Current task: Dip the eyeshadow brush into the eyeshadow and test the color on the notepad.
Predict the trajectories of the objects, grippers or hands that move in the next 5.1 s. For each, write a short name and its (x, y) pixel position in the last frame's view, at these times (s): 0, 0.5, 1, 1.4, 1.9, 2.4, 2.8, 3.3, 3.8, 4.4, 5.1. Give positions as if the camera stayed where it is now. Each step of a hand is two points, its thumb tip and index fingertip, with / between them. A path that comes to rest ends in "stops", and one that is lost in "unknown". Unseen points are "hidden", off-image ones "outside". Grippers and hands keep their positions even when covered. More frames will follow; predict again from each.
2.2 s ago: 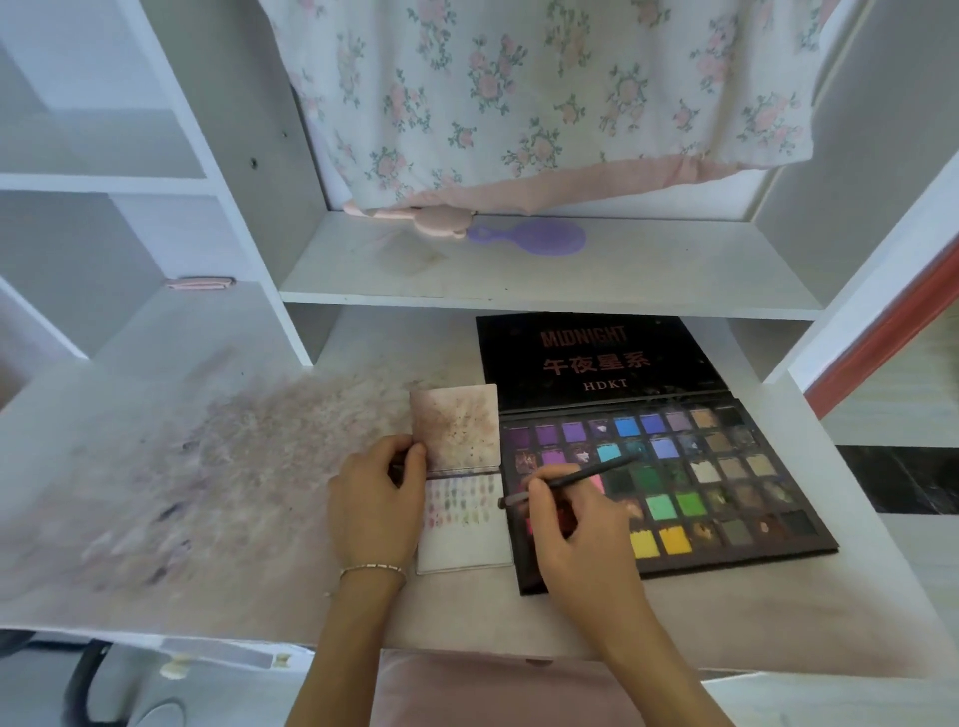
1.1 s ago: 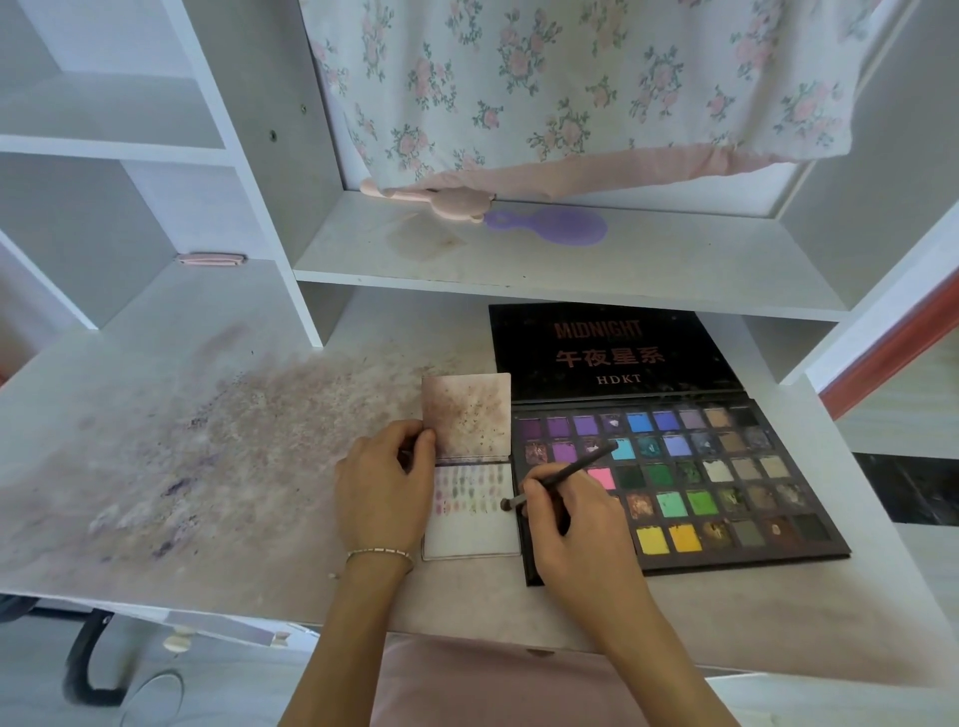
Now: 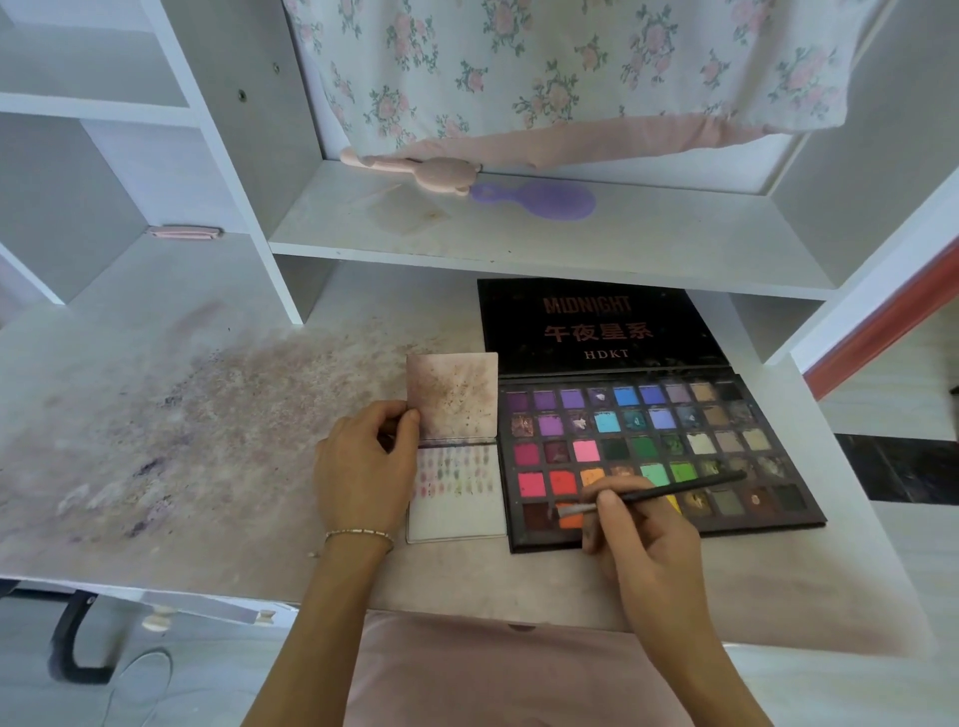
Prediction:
black eyeshadow brush: (647, 493) (650, 492) (621, 474) (622, 477) (631, 474) (535, 485) (492, 481) (484, 490) (482, 491) (483, 492) (553, 474)
black eyeshadow palette: (632, 409) (639, 391) stops
right hand: (598, 491)/(578, 499) (584, 462)/(578, 469) (566, 470)/(558, 483) (566, 473)/(555, 485) (572, 469)/(558, 478) (483, 487)/(478, 483) (447, 487)/(450, 496) (439, 494)/(441, 508) (440, 497)/(443, 510) (441, 497)/(446, 511) (508, 463)/(479, 453)

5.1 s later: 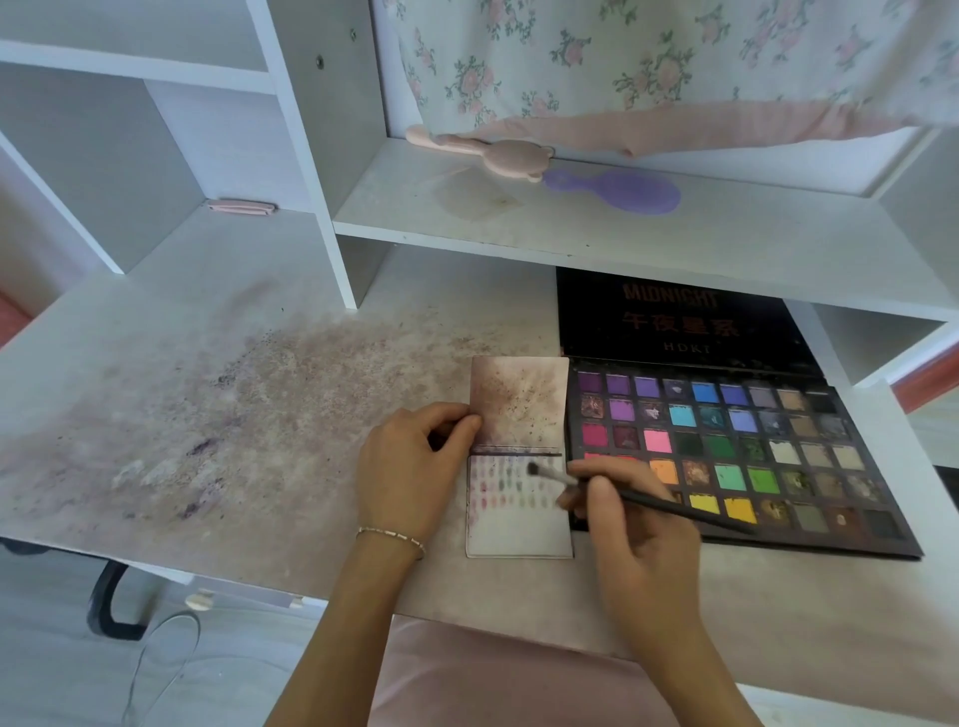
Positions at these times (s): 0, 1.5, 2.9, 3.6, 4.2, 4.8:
black eyeshadow brush: (641, 498) (739, 485) (565, 497) (566, 498) (636, 493) (812, 481)
right hand: (587, 479)/(557, 467) (681, 475)/(665, 494) (516, 503)/(517, 516) (516, 503)/(515, 514) (579, 481)/(562, 465) (752, 473)/(733, 481)

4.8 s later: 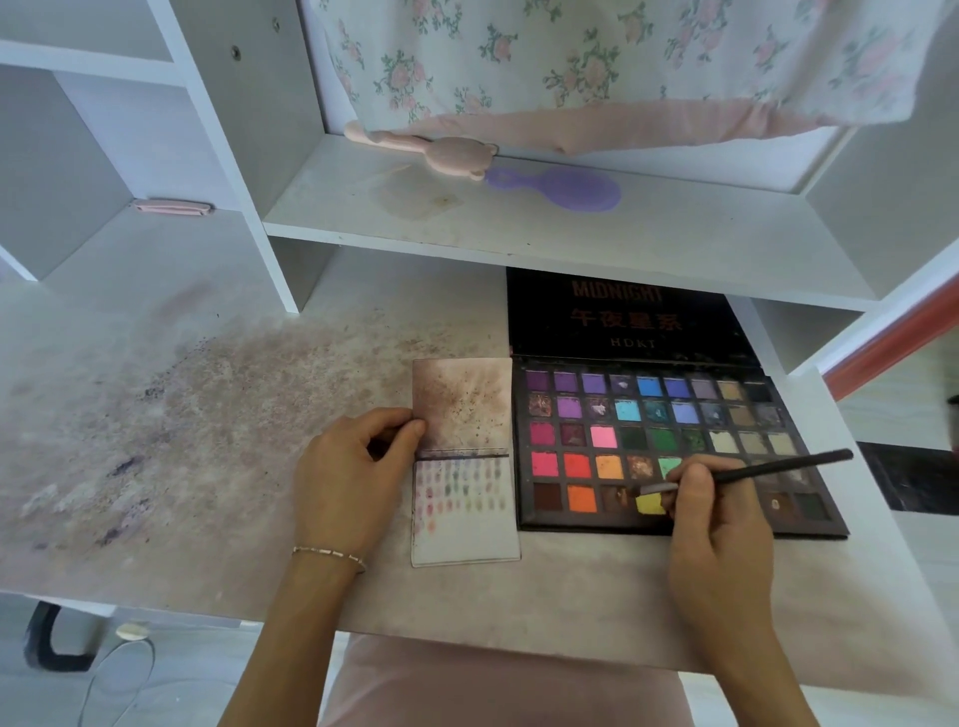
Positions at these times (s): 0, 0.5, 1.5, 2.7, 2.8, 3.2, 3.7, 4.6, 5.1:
black eyeshadow brush: (740, 472) (708, 470) (608, 496) (516, 499) (515, 502) (514, 499) (563, 490) (751, 480) (747, 481)
left hand: (415, 418)/(419, 413) (413, 420)/(419, 416) (417, 419)/(422, 414) (417, 418)/(422, 413) (417, 418)/(422, 413) (418, 418)/(424, 414) (418, 418)/(421, 414) (419, 430)/(411, 395) (420, 426)/(429, 374)
right hand: (687, 467)/(668, 476) (649, 474)/(638, 478) (555, 492)/(535, 486) (473, 508)/(462, 513) (471, 512)/(460, 518) (469, 505)/(459, 515) (511, 485)/(489, 483) (688, 475)/(684, 489) (686, 477)/(683, 490)

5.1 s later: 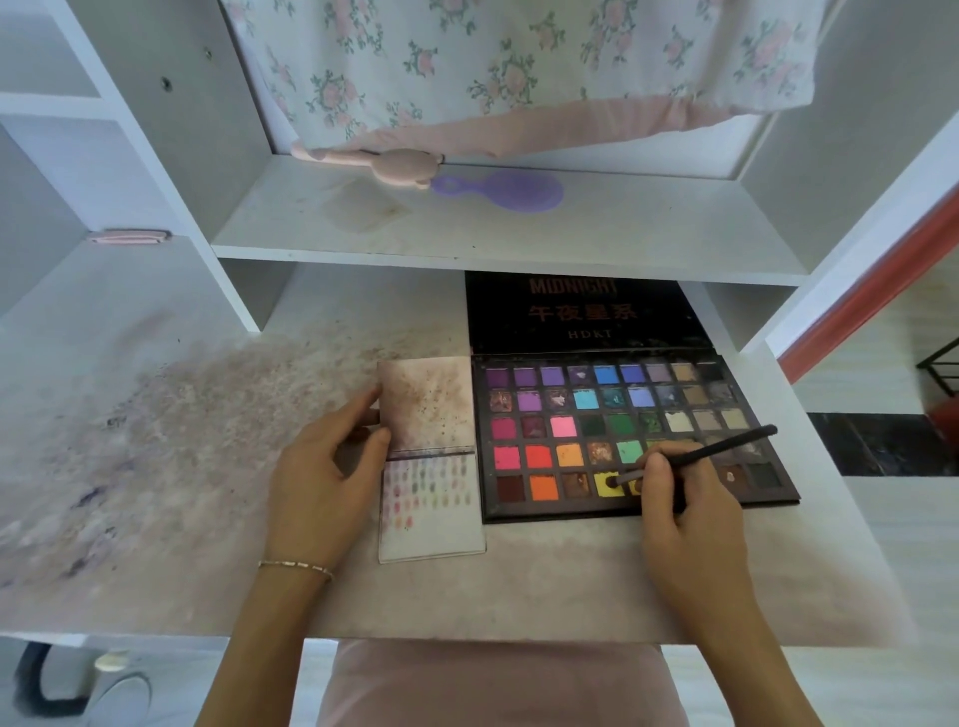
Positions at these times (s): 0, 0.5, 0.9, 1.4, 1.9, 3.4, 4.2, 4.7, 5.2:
black eyeshadow brush: (692, 456) (686, 463) (527, 487) (484, 492) (481, 494) (523, 481) (747, 454) (725, 453) (728, 454)
left hand: (382, 432)/(386, 381) (381, 435)/(389, 389) (384, 432)/(388, 378) (383, 434)/(391, 383) (393, 443)/(392, 383) (393, 446)/(390, 383) (379, 432)/(381, 381) (378, 433)/(385, 399) (377, 433)/(382, 402)
right hand: (639, 458)/(632, 470) (626, 456)/(621, 472) (478, 494)/(468, 500) (436, 501)/(429, 502) (436, 501)/(426, 504) (474, 475)/(457, 469) (681, 446)/(678, 464) (668, 454)/(658, 473) (671, 454)/(661, 468)

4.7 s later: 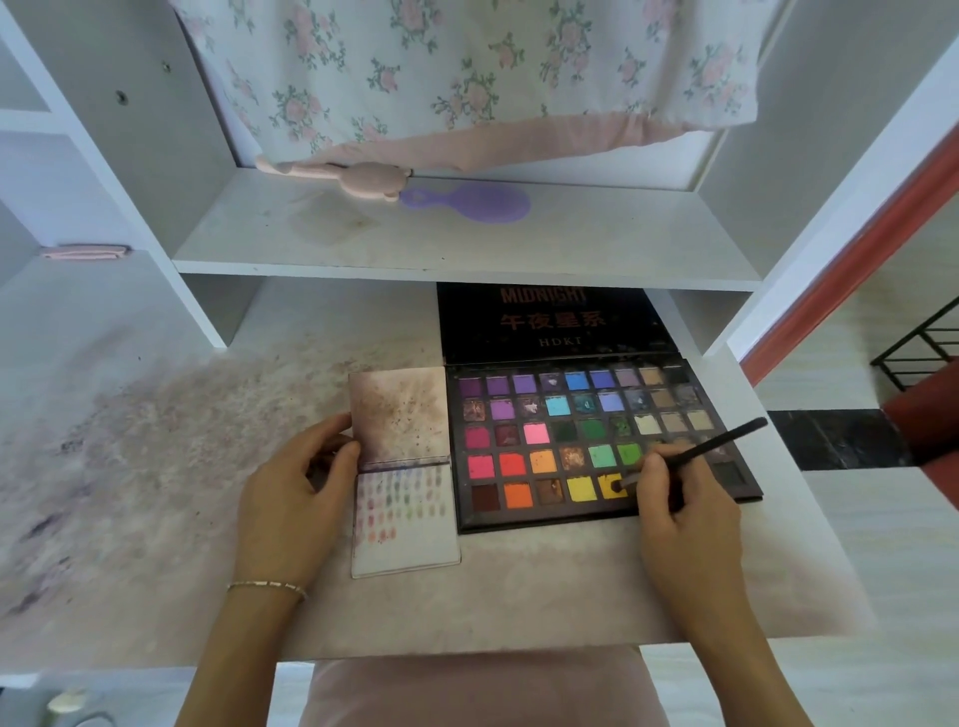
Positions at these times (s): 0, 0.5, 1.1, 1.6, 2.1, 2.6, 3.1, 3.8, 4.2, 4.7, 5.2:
black eyeshadow brush: (691, 453) (693, 454) (546, 491) (477, 504) (471, 506) (472, 507) (471, 507) (471, 506) (509, 491) (700, 480) (731, 459)
left hand: (351, 447)/(357, 411) (349, 447)/(354, 415) (357, 449)/(368, 425) (352, 449)/(366, 432) stops
right hand: (638, 457)/(628, 475) (640, 456)/(631, 470) (493, 494)/(487, 501) (426, 509)/(423, 523) (421, 513)/(419, 525) (418, 513)/(419, 524) (418, 516)/(415, 528) (421, 512)/(415, 527) (452, 485)/(435, 477) (638, 463)/(629, 457) (670, 457)/(667, 468)

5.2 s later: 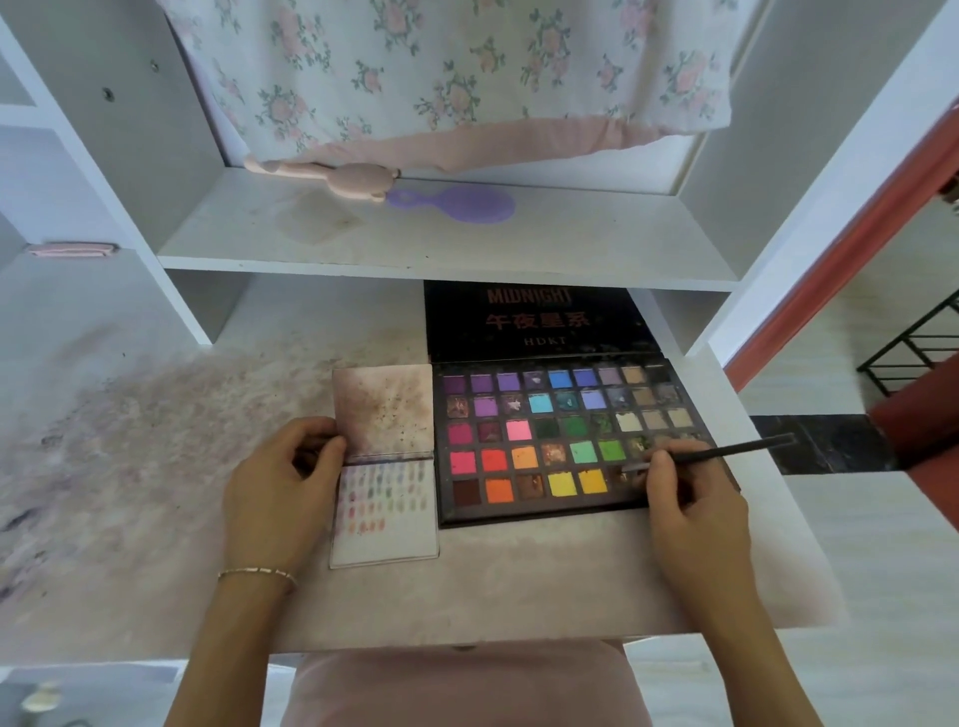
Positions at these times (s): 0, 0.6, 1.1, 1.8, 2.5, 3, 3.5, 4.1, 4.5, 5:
black eyeshadow brush: (707, 454) (702, 459) (668, 456) (467, 503) (464, 504) (464, 504) (463, 504) (462, 503) (493, 490) (667, 492)
right hand: (649, 453)/(644, 463) (648, 456)/(644, 463) (610, 457)/(604, 468) (416, 511)/(416, 516) (415, 513)/(415, 519) (416, 512)/(416, 516) (413, 511)/(413, 519) (414, 510)/(414, 519) (436, 487)/(420, 485) (607, 470)/(598, 452)

